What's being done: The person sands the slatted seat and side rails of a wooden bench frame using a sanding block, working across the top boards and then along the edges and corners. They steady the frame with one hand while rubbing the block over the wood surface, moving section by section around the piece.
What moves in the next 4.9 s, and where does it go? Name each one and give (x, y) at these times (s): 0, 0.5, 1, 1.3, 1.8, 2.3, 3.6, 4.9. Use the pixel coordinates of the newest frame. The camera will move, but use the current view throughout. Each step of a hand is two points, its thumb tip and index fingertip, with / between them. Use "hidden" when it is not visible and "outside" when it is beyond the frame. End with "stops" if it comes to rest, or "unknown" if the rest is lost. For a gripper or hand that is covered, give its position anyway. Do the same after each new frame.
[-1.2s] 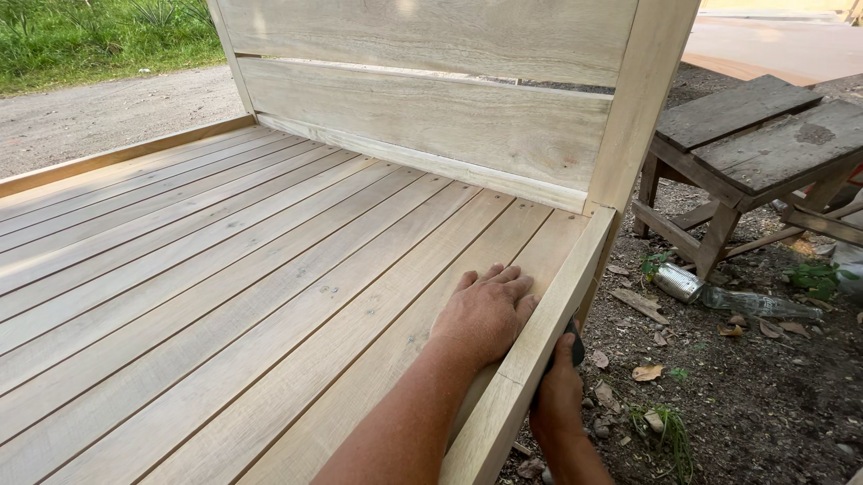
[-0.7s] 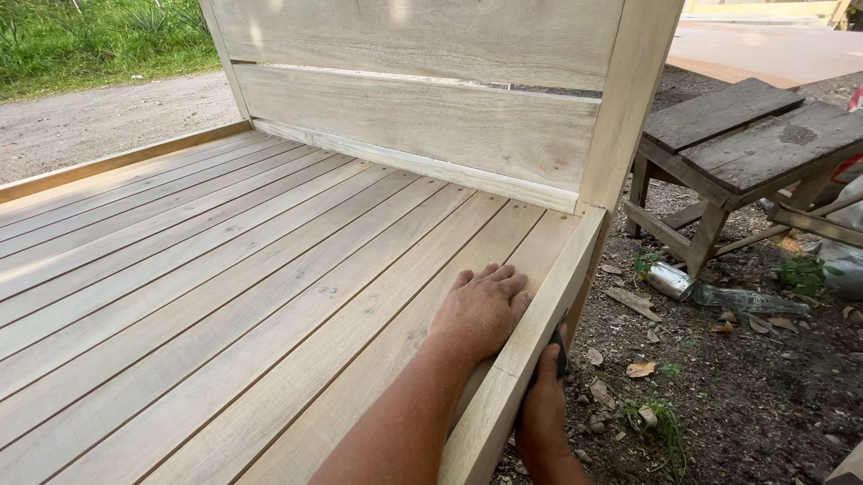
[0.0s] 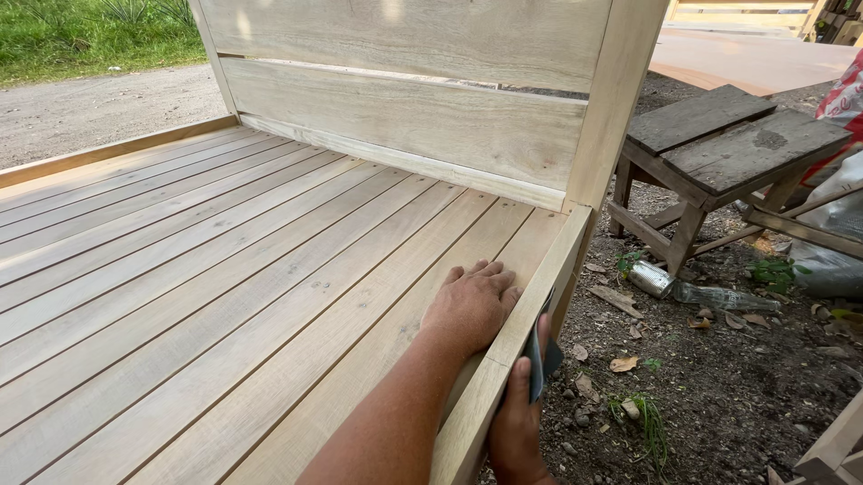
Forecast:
folded gray sandpaper sheet: (542, 357) (552, 305) (562, 270) (537, 300) (530, 309) (540, 296) (574, 246) (508, 351)
left hand: (537, 272)/(524, 259) (535, 278)/(525, 259) (497, 265)/(492, 251) (462, 259)/(464, 219) (456, 272)/(470, 227) (460, 273)/(472, 237) (476, 291)/(473, 260) (347, 446)/(350, 398)
right hand: (529, 358)/(545, 321) (536, 322)/(544, 275) (546, 273)/(535, 247) (517, 323)/(509, 287) (512, 335)/(503, 299) (519, 315)/(508, 286) (543, 261)/(540, 243) (461, 387)/(481, 343)

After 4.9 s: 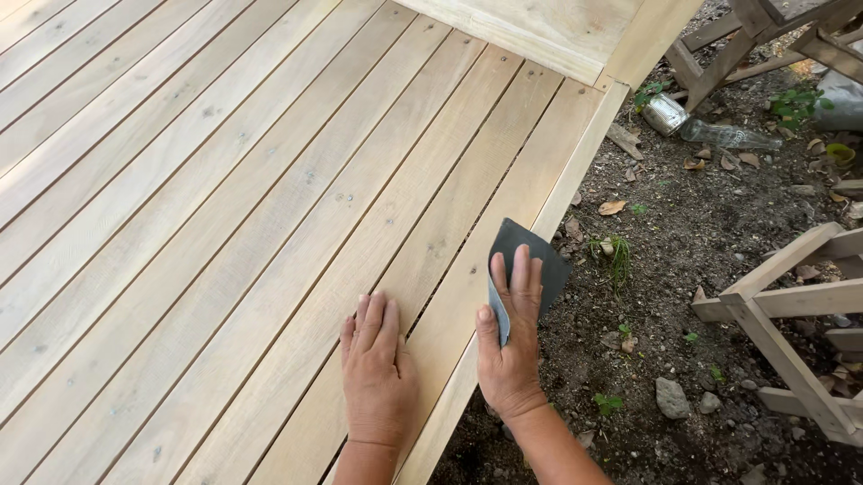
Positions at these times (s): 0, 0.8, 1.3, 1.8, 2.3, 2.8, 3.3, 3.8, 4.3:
folded gray sandpaper sheet: (525, 273) outside outside (473, 443) (481, 430) (479, 436) (467, 461) outside outside
left hand: (395, 335)/(390, 297) (418, 422)/(424, 376) (419, 411)/(428, 365) stops
right hand: (485, 306)/(501, 259) outside/(438, 467) outside (469, 425)/(428, 406) (478, 418)/(438, 397) (475, 422)/(437, 405) (464, 443)/(424, 418) (443, 477)/(400, 456) outside/(388, 483)

